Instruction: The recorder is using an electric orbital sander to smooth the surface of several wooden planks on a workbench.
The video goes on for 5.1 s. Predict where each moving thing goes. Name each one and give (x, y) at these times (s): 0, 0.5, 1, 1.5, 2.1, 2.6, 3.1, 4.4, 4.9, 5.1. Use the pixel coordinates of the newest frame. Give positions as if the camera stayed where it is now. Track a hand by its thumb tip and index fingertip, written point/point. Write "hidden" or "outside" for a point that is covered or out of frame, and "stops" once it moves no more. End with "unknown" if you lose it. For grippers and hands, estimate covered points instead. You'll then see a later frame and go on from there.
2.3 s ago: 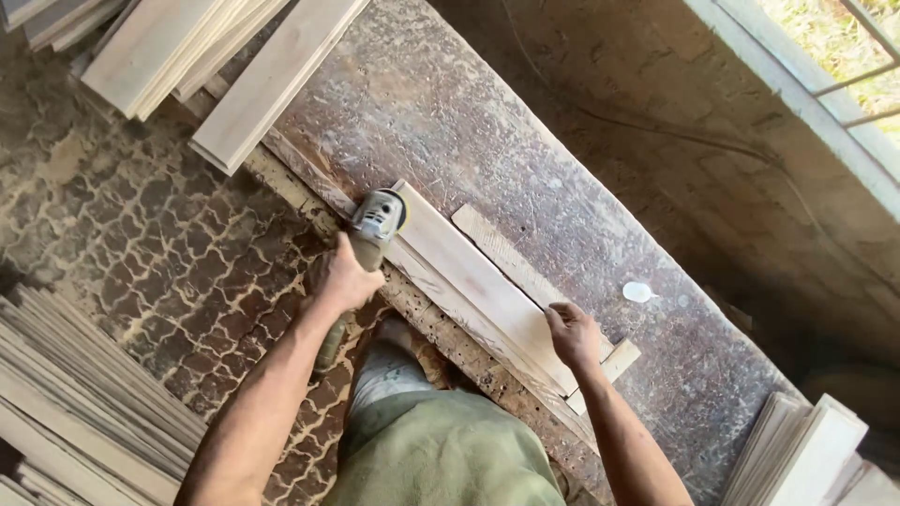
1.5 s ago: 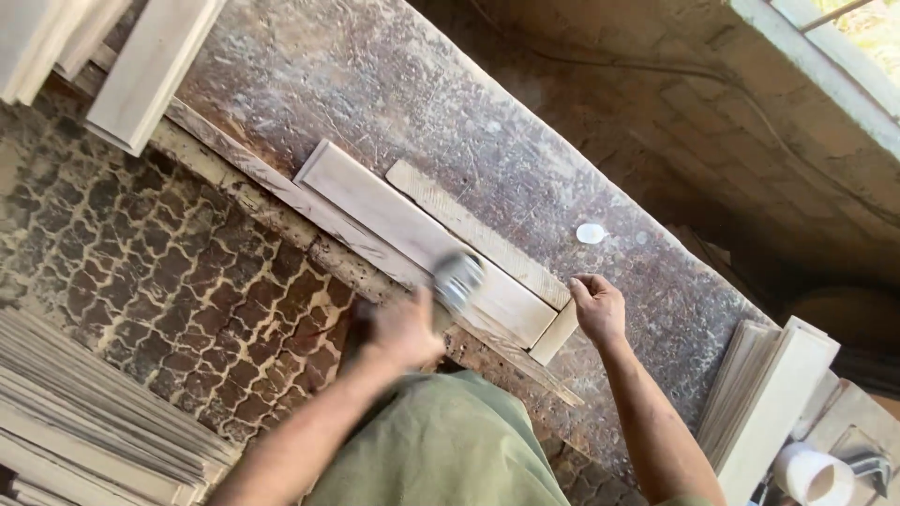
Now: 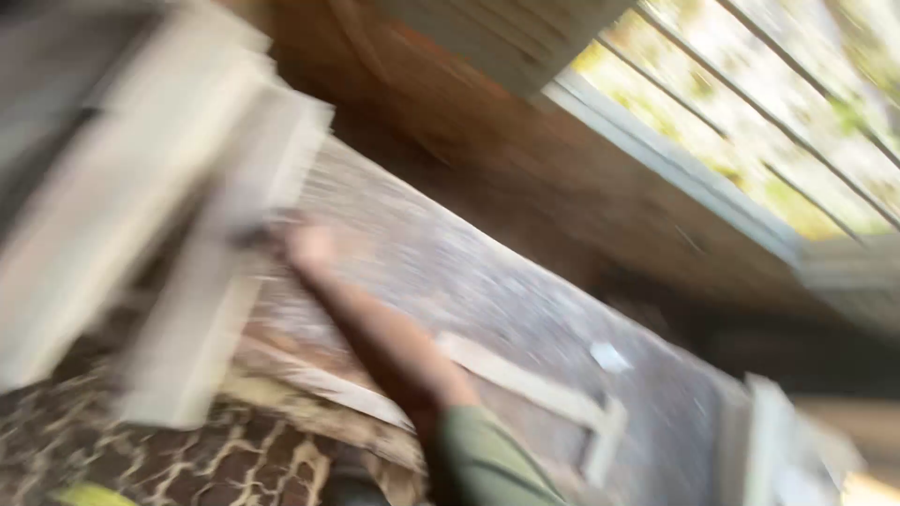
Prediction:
angle sander with yellow disc: hidden hidden outside outside (406, 485) outside (400, 480) (428, 479) outside outside
pale wooden plank: (228, 260) (230, 277) (233, 298) stops
pale wooden plank: (766, 447) (766, 447) outside (573, 461) (537, 446) (504, 432) (532, 447) stops
right hand: (267, 246)/(273, 239) outside outside outside/(609, 480) (572, 488)/(572, 453) (528, 469)/(522, 449) (597, 505)/(593, 480) (597, 477)/(599, 474) (638, 489)/(636, 480) (609, 473)/(612, 461)

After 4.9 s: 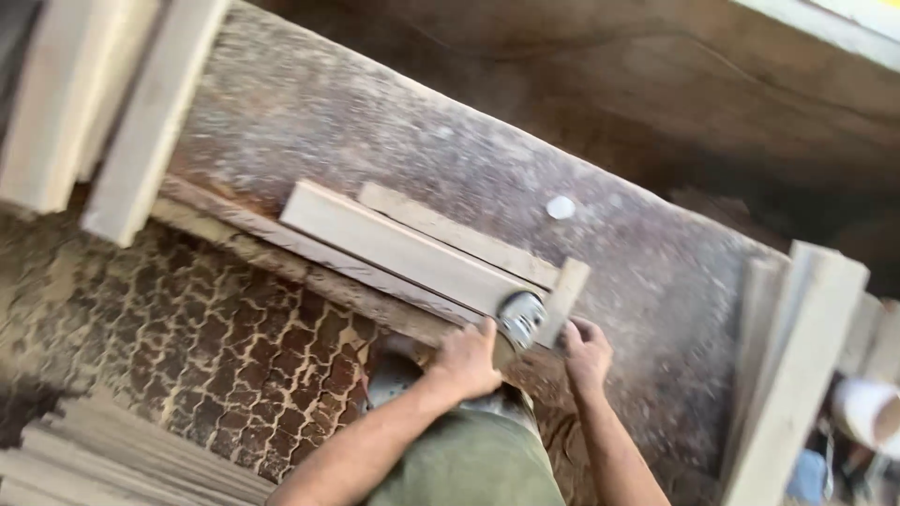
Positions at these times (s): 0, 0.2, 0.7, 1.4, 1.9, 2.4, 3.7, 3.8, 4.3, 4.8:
angle sander with yellow disc: (495, 344) (421, 314) (322, 274) (268, 276) (457, 358) (346, 298) hidden hidden hidden (331, 384)
pale wooden plank: (415, 259) (413, 256) (406, 254) (410, 256) (407, 253) (399, 248) (156, 115) stops
pale wooden plank: (802, 382) (802, 382) (802, 382) (802, 382) (802, 382) (802, 382) (802, 382) (802, 382) (811, 382) (785, 414)
left hand: (492, 368)/(478, 327) (423, 343)/(402, 303) (340, 292)/(311, 260) (290, 296)/(257, 264) (454, 388)/(438, 347) (349, 330)/(323, 287) unknown
right hand: (561, 322)/(568, 318) (537, 308)/(547, 300) (533, 298)/(540, 293) (528, 298)/(541, 294) (531, 294)/(536, 294) (452, 260)/(460, 254) (215, 139)/(225, 141) (211, 165)/(222, 162) (701, 402)/(770, 414) (713, 481)/(761, 453)

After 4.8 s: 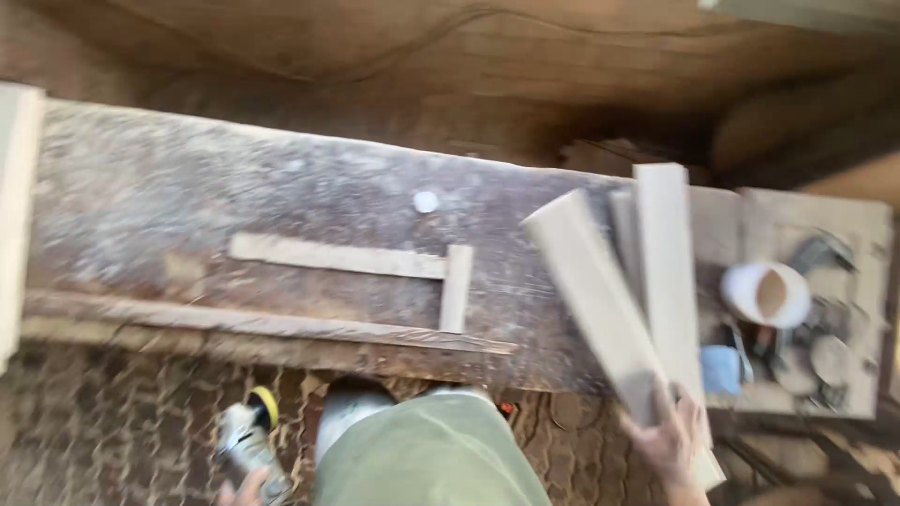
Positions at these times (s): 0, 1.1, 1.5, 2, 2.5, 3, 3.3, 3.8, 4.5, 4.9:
angle sander with yellow disc: (253, 453) (123, 368) (101, 355) (219, 347) (374, 344) (119, 336) (236, 353) (338, 366) (202, 364) (141, 382)
pale wooden plank: (616, 330) (298, 303) (282, 297) (274, 298) (278, 301) (287, 300) (276, 299) (270, 305) (247, 298) (248, 303)
left hand: (262, 479)/(253, 475) (147, 374)/(125, 372) (134, 359)/(109, 361) (242, 360)/(209, 343) (372, 372)/(354, 335) (145, 348)/(105, 336) (250, 371)/(217, 347) (333, 395)/(314, 359) (201, 393)/(178, 360) (157, 399)/(127, 378)
right hand: (619, 410)/(646, 368) (364, 335)/(346, 310) (341, 329)/(324, 307) (409, 355)/(404, 335) (447, 340)/(453, 327) (429, 323)/(441, 322) (428, 320)/(432, 319) (429, 312)/(440, 294) (415, 308)/(428, 294) (411, 310)/(425, 294)

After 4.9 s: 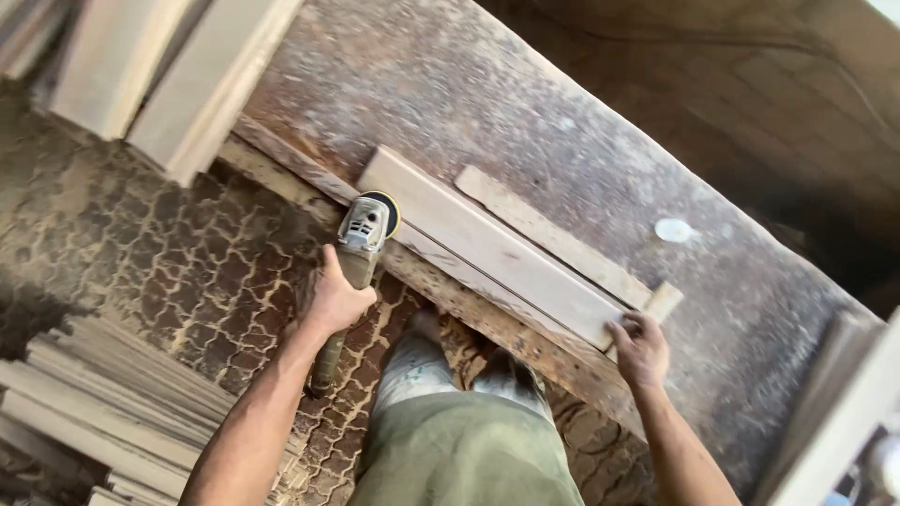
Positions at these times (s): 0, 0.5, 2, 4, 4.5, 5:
angle sander with yellow disc: (353, 267) (542, 377) (371, 245) hidden hidden (342, 404)
pale wooden plank: (492, 249) (505, 262) (509, 260) (245, 49) (250, 51) (255, 54)
pale wooden plank: (851, 422) (851, 422) (851, 422) (851, 422) (851, 422) (851, 459)
left hand: (367, 293)/(337, 254) (527, 400)/(524, 356) (393, 270)/(347, 222) unknown
right hand: (607, 325)/(624, 315) (624, 322)/(626, 314) (600, 323)/(615, 307) (287, 10)/(300, 21) (524, 316)/(526, 302) (778, 484)/(854, 499)

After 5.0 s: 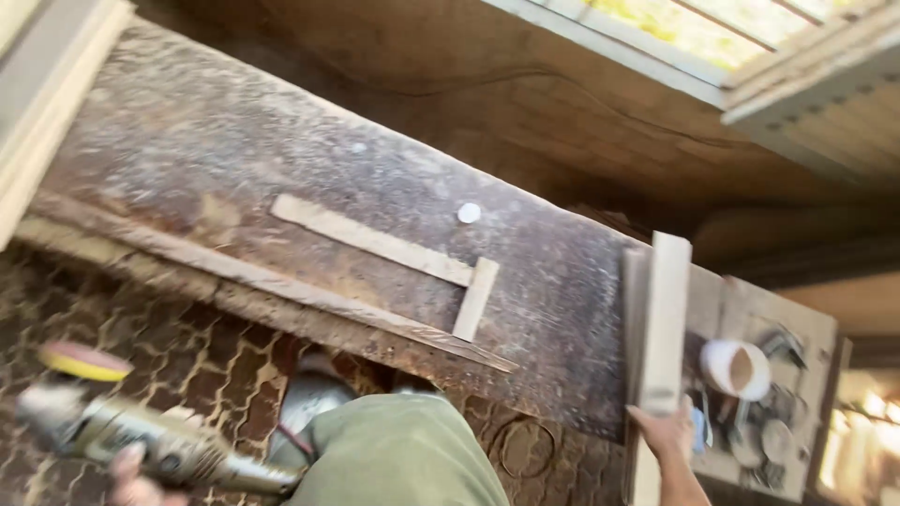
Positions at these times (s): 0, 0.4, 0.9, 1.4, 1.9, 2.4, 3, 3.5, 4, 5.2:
angle sander with yellow disc: (148, 443) (152, 435) (78, 401) (120, 281) (208, 269) (423, 334) (172, 254) (328, 303) (353, 313) (356, 341)
pale wooden plank: (661, 358) (549, 332) (294, 246) (295, 241) (315, 254) (318, 259) (331, 267) (320, 259) (328, 264) (311, 258)
left hand: (142, 452)/(150, 411) (145, 441)/(155, 396) (84, 407)/(78, 385) (144, 293)/(116, 270) (236, 287)/(202, 263) (420, 358)/(403, 321) (190, 274)/(149, 244) (328, 326)/(305, 300) (354, 335)/(335, 304) (345, 367)/(331, 331)
right hand: (630, 408)/(689, 399) (561, 427)/(585, 381) (355, 305)/(360, 258) (406, 315)/(406, 289) (430, 341)/(431, 317) (475, 352)/(482, 340) (441, 317)/(461, 297) (470, 314)/(476, 296) (448, 310)/(488, 284) (445, 290)/(494, 261)

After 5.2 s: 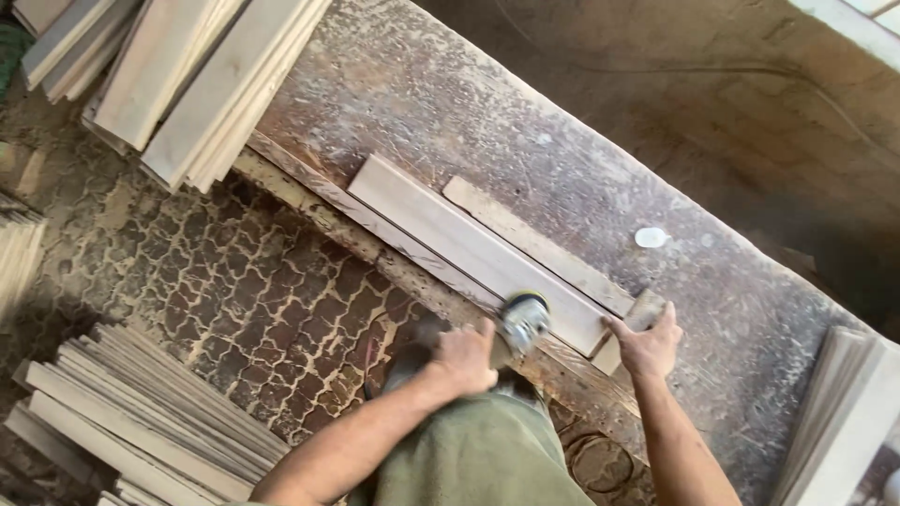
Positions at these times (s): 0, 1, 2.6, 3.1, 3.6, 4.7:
angle sander with yellow disc: (499, 346) (496, 357) hidden hidden (339, 367) (317, 361)
pale wooden plank: (481, 257) (479, 256) (203, 37) hidden hidden (212, 81)
pale wooden plank: (851, 429) (851, 429) (851, 429) (851, 429) (859, 493) (449, 248)
right hand: (602, 319)/(667, 302) (607, 318)/(664, 304) (285, 39)/(299, 43) (530, 341)/(551, 332) outside (500, 327)/(511, 283)

